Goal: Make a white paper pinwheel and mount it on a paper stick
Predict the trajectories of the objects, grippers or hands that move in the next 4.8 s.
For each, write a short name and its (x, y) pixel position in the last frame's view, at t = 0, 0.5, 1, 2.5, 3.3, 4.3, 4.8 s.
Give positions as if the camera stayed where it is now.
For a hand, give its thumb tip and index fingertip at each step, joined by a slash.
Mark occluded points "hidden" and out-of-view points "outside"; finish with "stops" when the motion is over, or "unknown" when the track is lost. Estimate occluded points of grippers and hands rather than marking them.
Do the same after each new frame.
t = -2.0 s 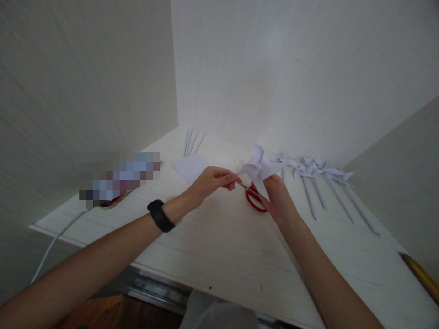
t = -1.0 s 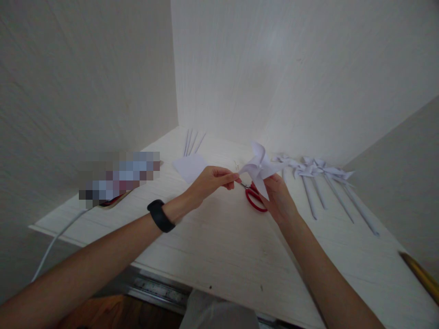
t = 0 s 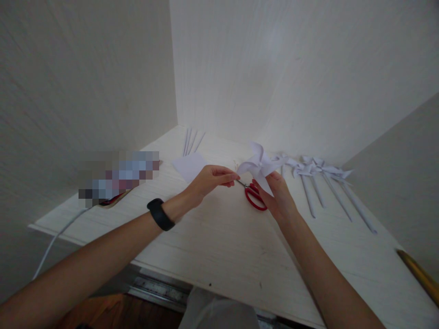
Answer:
white paper pinwheel head: (260, 166) (261, 166) (261, 166) (260, 166) (232, 185) (236, 185) (251, 170)
left hand: (239, 176)/(240, 179) (239, 174)/(239, 180) (238, 175)/(239, 180) (237, 172)/(238, 178) (228, 165)/(226, 176) (197, 149)/(196, 147) (194, 145)/(194, 145)
right hand: (259, 171)/(254, 167) (260, 172)/(257, 167) (260, 171)/(256, 165) (259, 170)/(255, 166) (240, 186)/(239, 185) (241, 190)/(242, 184) (256, 179)/(254, 172)

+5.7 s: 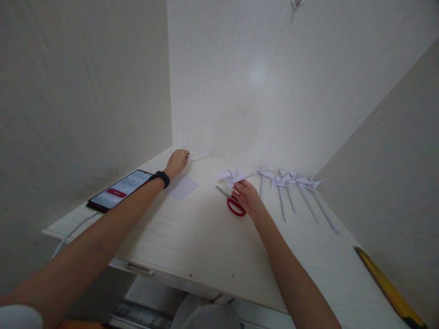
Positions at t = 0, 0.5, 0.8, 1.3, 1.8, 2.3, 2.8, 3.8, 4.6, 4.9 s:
white paper pinwheel head: (235, 175) (233, 178) (231, 184) (225, 191) (222, 188) (219, 185) (221, 187) (256, 169) stops
rolled white paper stick: (194, 154) (195, 145) (204, 168) (215, 167) (213, 171) (218, 168) (221, 173) (225, 178) stops
left hand: (186, 156)/(189, 156) (202, 157)/(201, 153) (213, 181)/(213, 176) (220, 194)/(222, 192) (220, 192)/(217, 193) (216, 191)/(213, 191) (217, 192)/(216, 192) (220, 185)/(229, 188) stops
right hand: (235, 184)/(235, 181) (235, 184)/(236, 182) (231, 189)/(231, 181) (222, 194)/(225, 189) (223, 192)/(225, 188) (226, 186)/(224, 185) (225, 189)/(223, 190) (257, 171)/(254, 167) stops

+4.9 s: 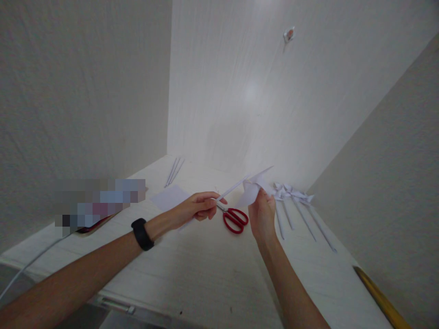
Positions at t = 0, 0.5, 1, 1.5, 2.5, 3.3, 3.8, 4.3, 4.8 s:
right hand: (256, 186)/(253, 181) (251, 189)/(251, 181) (247, 191)/(247, 183) (247, 192)/(247, 183) (247, 191)/(248, 186) (249, 190)/(249, 188) (248, 191)/(248, 188) (247, 190)/(248, 188) (249, 188)/(249, 185)

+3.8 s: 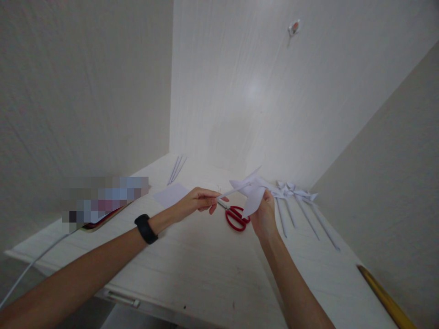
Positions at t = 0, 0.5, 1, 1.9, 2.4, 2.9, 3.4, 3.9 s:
left hand: (219, 200)/(228, 201) (219, 200)/(228, 201) (219, 199)/(227, 202) (219, 200)/(232, 189) stops
right hand: (250, 188)/(251, 186) (250, 188)/(250, 186) (252, 186)/(251, 183) (246, 190)/(246, 188) (248, 191)/(244, 190) stops

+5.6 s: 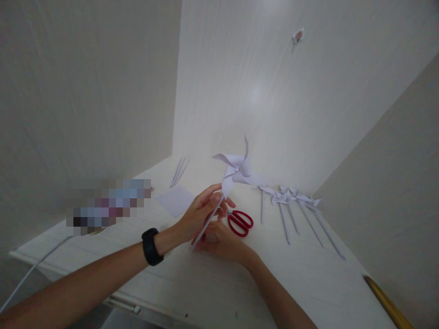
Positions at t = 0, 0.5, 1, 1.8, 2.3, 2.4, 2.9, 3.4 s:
white paper pinwheel head: (237, 170) (240, 164) (252, 151) (237, 152) (240, 151) stops
rolled white paper stick: (213, 215) (217, 201) (230, 191) (222, 193) stops
left hand: (221, 195)/(230, 191) (223, 202)/(229, 189) (222, 217)/(229, 209) (216, 218)/(222, 220) stops
right hand: (196, 249)/(193, 246) (199, 231)/(193, 237) unknown

